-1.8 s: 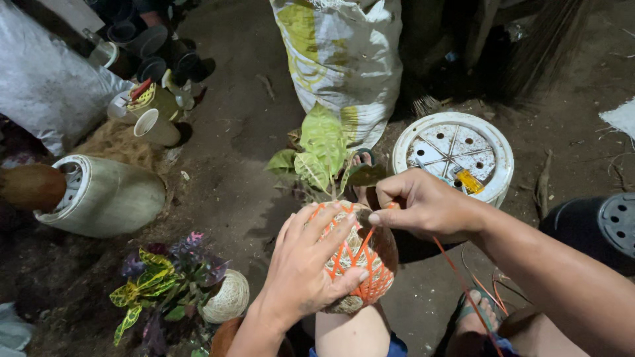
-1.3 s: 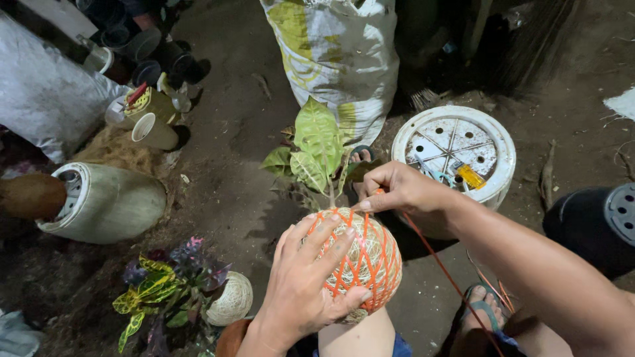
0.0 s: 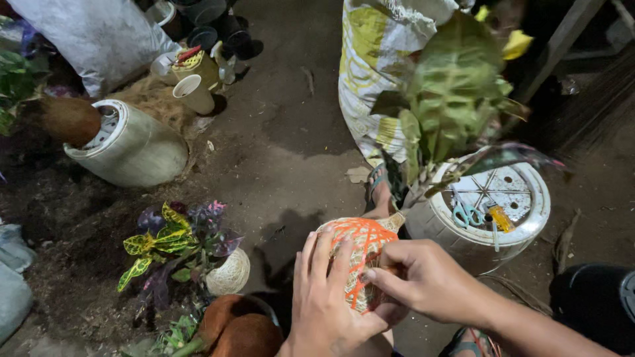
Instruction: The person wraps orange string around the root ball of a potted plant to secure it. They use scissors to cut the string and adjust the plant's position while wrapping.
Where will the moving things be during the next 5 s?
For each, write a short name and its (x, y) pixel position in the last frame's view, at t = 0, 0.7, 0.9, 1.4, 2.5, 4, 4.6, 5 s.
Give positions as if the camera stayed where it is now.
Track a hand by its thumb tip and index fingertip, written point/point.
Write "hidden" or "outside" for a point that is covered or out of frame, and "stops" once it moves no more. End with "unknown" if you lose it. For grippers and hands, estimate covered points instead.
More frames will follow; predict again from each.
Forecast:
croton plant with wrapped root ball: (359, 260) (357, 275) (354, 276) (348, 276) (367, 297) (364, 287) (356, 290) (364, 294)
orange string: (365, 273) (389, 272) (387, 266) (446, 310) (456, 305) hidden (358, 335) (353, 340)
left hand: (392, 307)/(347, 237) (366, 325)/(326, 253) (338, 303)/(318, 257) (316, 288)/(307, 263) (355, 266)/(352, 244) (349, 283)/(361, 267) (326, 280)/(328, 278) (333, 281)/(338, 280)
right hand: (371, 275)/(397, 279) (402, 262)/(425, 266) (397, 261)/(410, 267) (378, 255)/(390, 259) (378, 251)/(371, 246) (383, 306)/(384, 272) (490, 202)/(493, 201) (488, 217)/(496, 206)

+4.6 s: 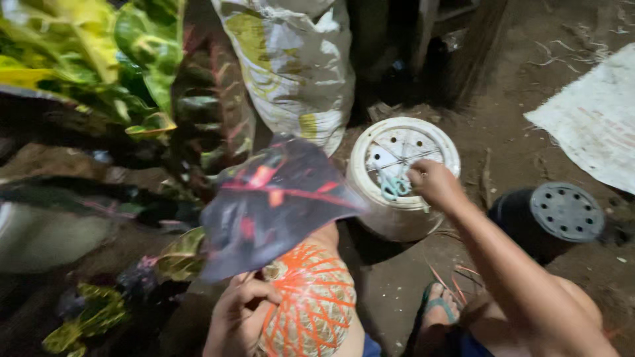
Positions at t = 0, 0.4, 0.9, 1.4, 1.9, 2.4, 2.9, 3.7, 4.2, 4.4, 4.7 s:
croton plant with wrapped root ball: (306, 300) (309, 304) (306, 304) (326, 300) (336, 299) (332, 298) stops
orange string: (317, 345) (309, 356) outside outside (382, 352) (381, 354) stops
yellow lighter: hidden (419, 177) (443, 152) (433, 225) (427, 225) stops
left hand: (273, 302)/(273, 299) (276, 302)/(279, 301) (272, 300)/(274, 301) (300, 286)/(300, 284) (314, 285)/(319, 281) (306, 287)/(312, 283) (305, 288)/(310, 286) (303, 288)/(306, 287) stops
right hand: (406, 171)/(409, 168) (413, 183)/(417, 170) (436, 156)/(444, 150) (439, 209)/(423, 224) (434, 207)/(420, 224) stops

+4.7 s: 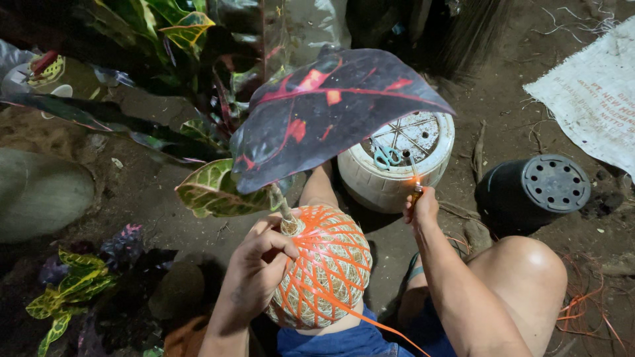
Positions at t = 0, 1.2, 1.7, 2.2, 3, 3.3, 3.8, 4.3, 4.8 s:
orange string: (367, 319) (353, 318) (357, 319) (356, 308) (367, 308) stops
yellow lighter: (417, 193) (432, 145) (430, 146) (429, 148) (425, 153) stops
white glue stick: (414, 168) (414, 168) hidden hidden (327, 212) (322, 215) (320, 217) (324, 213) (347, 196)
left hand: (289, 256)/(293, 255) (286, 260)/(288, 260) (288, 261)/(289, 257) (296, 256)/(297, 251) (302, 250)/(301, 248) (300, 251)/(300, 249) (300, 251)/(300, 251) (296, 253)/(298, 251) (292, 253)/(294, 251)
right hand: (425, 179)/(409, 193) (433, 139)/(436, 136) (410, 167)/(418, 153) (399, 145)/(396, 146) (329, 221)/(326, 215) (322, 226)/(320, 220) (320, 230)/(320, 225) (323, 224)/(320, 217) (363, 211)/(353, 192)

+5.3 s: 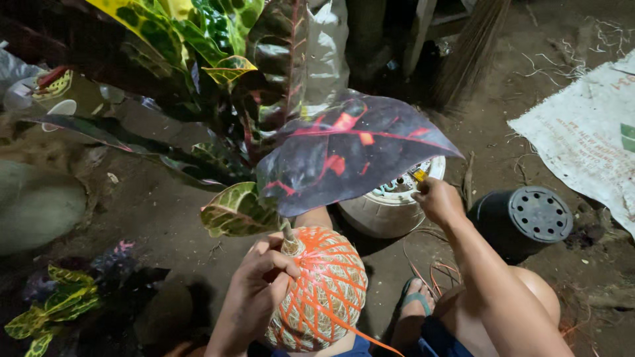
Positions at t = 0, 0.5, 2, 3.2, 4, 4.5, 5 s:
croton plant with wrapped root ball: (315, 288) (316, 288) (325, 294) (323, 293) (314, 301) (308, 305) (310, 306)
orange string: (365, 337) (365, 337) (377, 278) (381, 287) (385, 286) (385, 288) (392, 289)
left hand: (288, 276)/(294, 275) (292, 278)/(297, 274) (321, 305)/(313, 252) (316, 306)/(302, 257) (285, 283)/(289, 245) (278, 278)/(290, 251) (287, 273)/(299, 252)
right hand: (410, 193)/(418, 186) (405, 184)/(414, 184) (337, 238)/(347, 246) (333, 237)/(329, 236) (308, 242)/(315, 246) (299, 246)/(298, 239) (297, 249)/(294, 236)

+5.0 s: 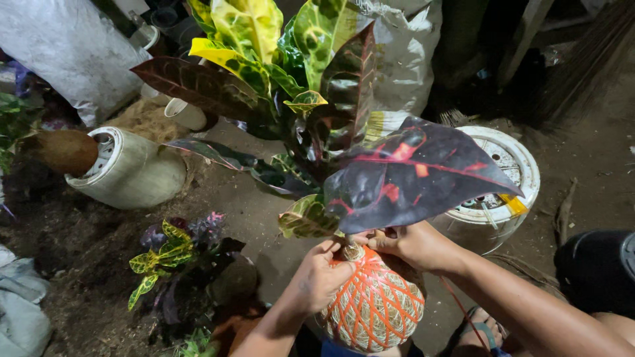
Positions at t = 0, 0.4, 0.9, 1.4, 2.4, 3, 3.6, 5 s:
croton plant with wrapped root ball: (371, 299) (370, 301) (368, 299) (363, 303) (369, 322) (368, 326) (373, 323) (363, 313)
orange string: (458, 303) (460, 305) (459, 308) (454, 310) (457, 320) (460, 323) hidden (364, 308)
light blue scissors: hidden hidden hidden (462, 194) hidden hidden hidden (417, 322)
left hand: (354, 264)/(367, 247) (351, 265)/(363, 245) (353, 262)/(362, 246) (351, 264)/(354, 243) (348, 279)/(347, 269) (347, 285)/(344, 278) (352, 282)/(348, 278) (361, 274)/(348, 280)
right hand: (365, 244)/(362, 232) (364, 245)/(358, 229) (368, 245)/(365, 235) (358, 246)/(351, 232) (447, 187)/(453, 183) (436, 189)/(442, 187) (459, 245)/(457, 233) (469, 330)/(423, 312)

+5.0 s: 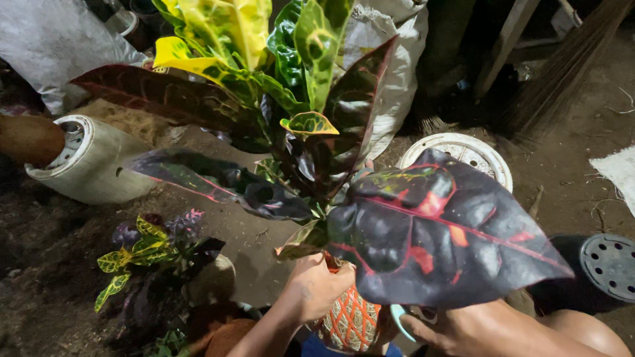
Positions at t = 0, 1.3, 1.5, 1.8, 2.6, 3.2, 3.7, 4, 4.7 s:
croton plant with wrapped root ball: (349, 312) (350, 329) (305, 237) (302, 236) (349, 320) (351, 313) (368, 290) (376, 287) (349, 293)
orange string: (347, 307) (494, 302) (494, 302) hidden hidden hidden hidden hidden hidden
light blue scissors: (402, 320) (471, 207) (467, 198) (431, 189) hidden hidden (434, 201) (434, 201) hidden
left hand: (347, 273)/(334, 279) (334, 283)/(331, 281) (323, 291)/(321, 288) (319, 294)/(317, 292) (345, 276)/(343, 271) (348, 277)/(354, 265) (356, 276)/(357, 227) (364, 269)/(359, 229) (344, 261)/(350, 227)
right hand: (451, 327)/(407, 310) (467, 234)/(459, 206) (461, 196)/(466, 190) (433, 191)/(438, 189) (411, 297)/(399, 253) (399, 332)/(387, 262) (401, 327)/(383, 250) (404, 323)/(388, 246) (359, 325)/(356, 256)

